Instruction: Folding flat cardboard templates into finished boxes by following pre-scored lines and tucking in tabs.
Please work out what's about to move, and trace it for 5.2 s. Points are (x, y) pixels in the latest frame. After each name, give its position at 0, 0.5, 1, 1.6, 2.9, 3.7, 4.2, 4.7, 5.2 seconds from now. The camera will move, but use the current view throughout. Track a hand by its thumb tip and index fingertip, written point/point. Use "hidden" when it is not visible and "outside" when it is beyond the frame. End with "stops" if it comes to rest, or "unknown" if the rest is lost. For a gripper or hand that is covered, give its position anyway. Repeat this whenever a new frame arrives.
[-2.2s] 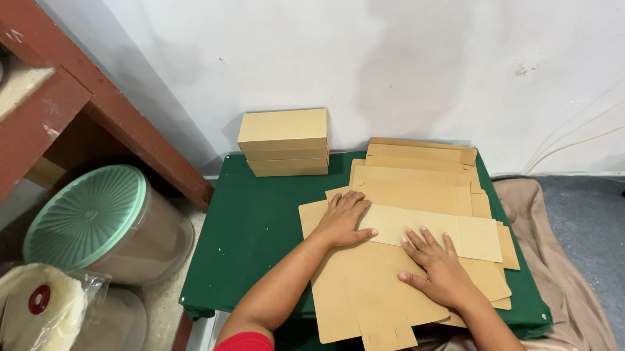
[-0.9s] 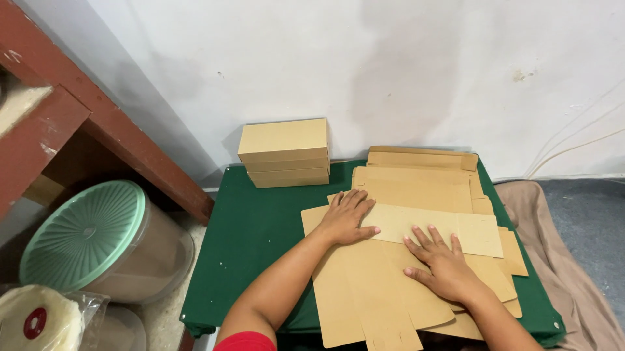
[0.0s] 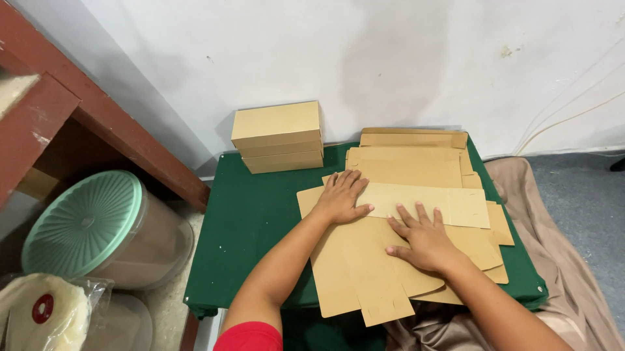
cardboard box template: (418, 204) (416, 203) (415, 212) (414, 210) (410, 189) (415, 190) (412, 198) (417, 193) (418, 189)
left hand: (372, 207)/(367, 181) (372, 209)/(366, 183) (368, 217)/(363, 194) (370, 218)/(368, 191) (355, 201)/(356, 182) (357, 191)/(358, 185) (350, 191)/(335, 161) (357, 199)/(351, 165) (376, 217)/(378, 196)
right hand: (387, 250)/(390, 221) (428, 238)/(430, 223) (415, 241)/(425, 229) (400, 219)/(404, 194) (437, 178)/(447, 183) (439, 170)/(447, 176) (416, 182)/(422, 181) (420, 169)/(426, 168) (409, 178)/(416, 162)

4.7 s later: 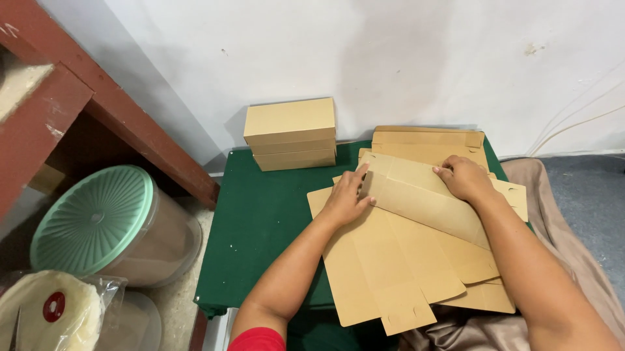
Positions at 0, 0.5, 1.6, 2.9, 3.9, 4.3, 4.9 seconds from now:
cardboard box template: (435, 195) (436, 190) (436, 193) (436, 194) (435, 191) (438, 183) (437, 163)
left hand: (372, 200)/(367, 165) (393, 219)/(394, 197) (395, 211)/(393, 198) (396, 210)/(393, 198) (396, 208)/(394, 196) (387, 190)/(375, 170) (389, 200)/(372, 165)
right hand: (437, 170)/(443, 169) (425, 179)/(432, 162) (432, 237)/(448, 220) (437, 251)/(434, 233) (452, 233)/(442, 214) (459, 217)/(451, 198) (493, 170)/(485, 159)

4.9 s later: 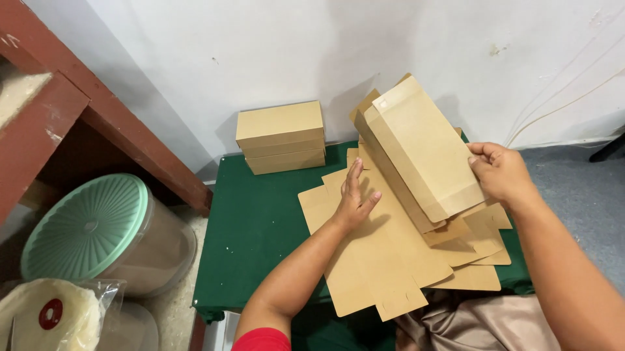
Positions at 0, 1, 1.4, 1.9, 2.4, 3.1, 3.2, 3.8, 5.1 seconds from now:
cardboard box template: (420, 156) (425, 188) (421, 190) (420, 191) (420, 190) (421, 196) (422, 198) (424, 216) (418, 204)
left hand: (379, 193)/(360, 162) (384, 207)/(377, 179) (382, 213)/(376, 176) (382, 214)/(390, 184) (393, 213)/(388, 212) (393, 224)/(379, 227) (395, 231)/(381, 230) (391, 273)/(386, 253) (390, 251)/(394, 213)
right hand: (470, 159)/(462, 150) (402, 227)/(400, 220) (412, 217)/(410, 211) (426, 210)/(425, 187) (415, 218)/(415, 211) (464, 227)/(474, 232) (474, 235)/(478, 238) (457, 269)/(454, 244) (458, 237)/(458, 216)

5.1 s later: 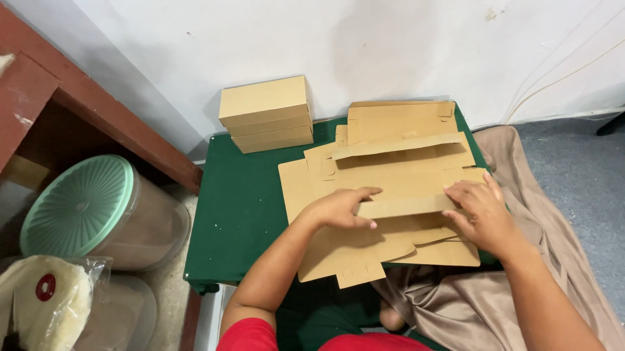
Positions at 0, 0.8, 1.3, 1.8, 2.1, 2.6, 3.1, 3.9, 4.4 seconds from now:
left hand: (374, 228)/(381, 191) (355, 175)/(366, 163) (361, 179)/(356, 152) (362, 179)/(361, 165) (359, 178)/(355, 166) (362, 179)/(358, 165) (365, 179)/(350, 145) (370, 183)/(379, 177) (376, 188)/(378, 173)
right hand: (446, 214)/(447, 193) (421, 165)/(418, 150) (423, 172)/(424, 152) (419, 171)/(424, 155) (424, 155)/(436, 155) (435, 153)/(444, 154) (441, 162)/(451, 154) (420, 165)/(417, 154) (416, 198)/(415, 177)

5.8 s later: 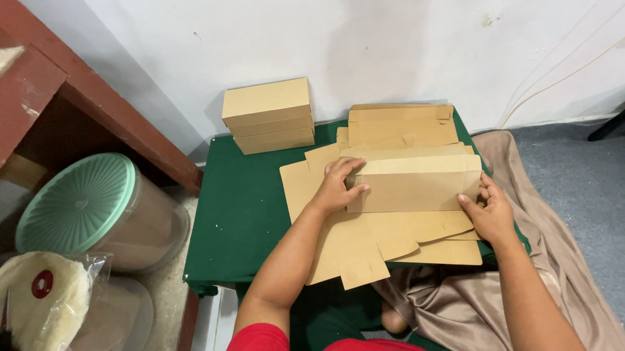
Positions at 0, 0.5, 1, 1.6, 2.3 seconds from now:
left hand: (368, 187)/(365, 161) (367, 189)/(367, 179) (353, 165)/(354, 152) (342, 161)/(348, 158) (349, 186)/(358, 187)
right hand: (462, 197)/(480, 172) (465, 200)/(475, 182) (461, 201)/(469, 178) (482, 161)/(494, 142) (405, 222)/(402, 194)

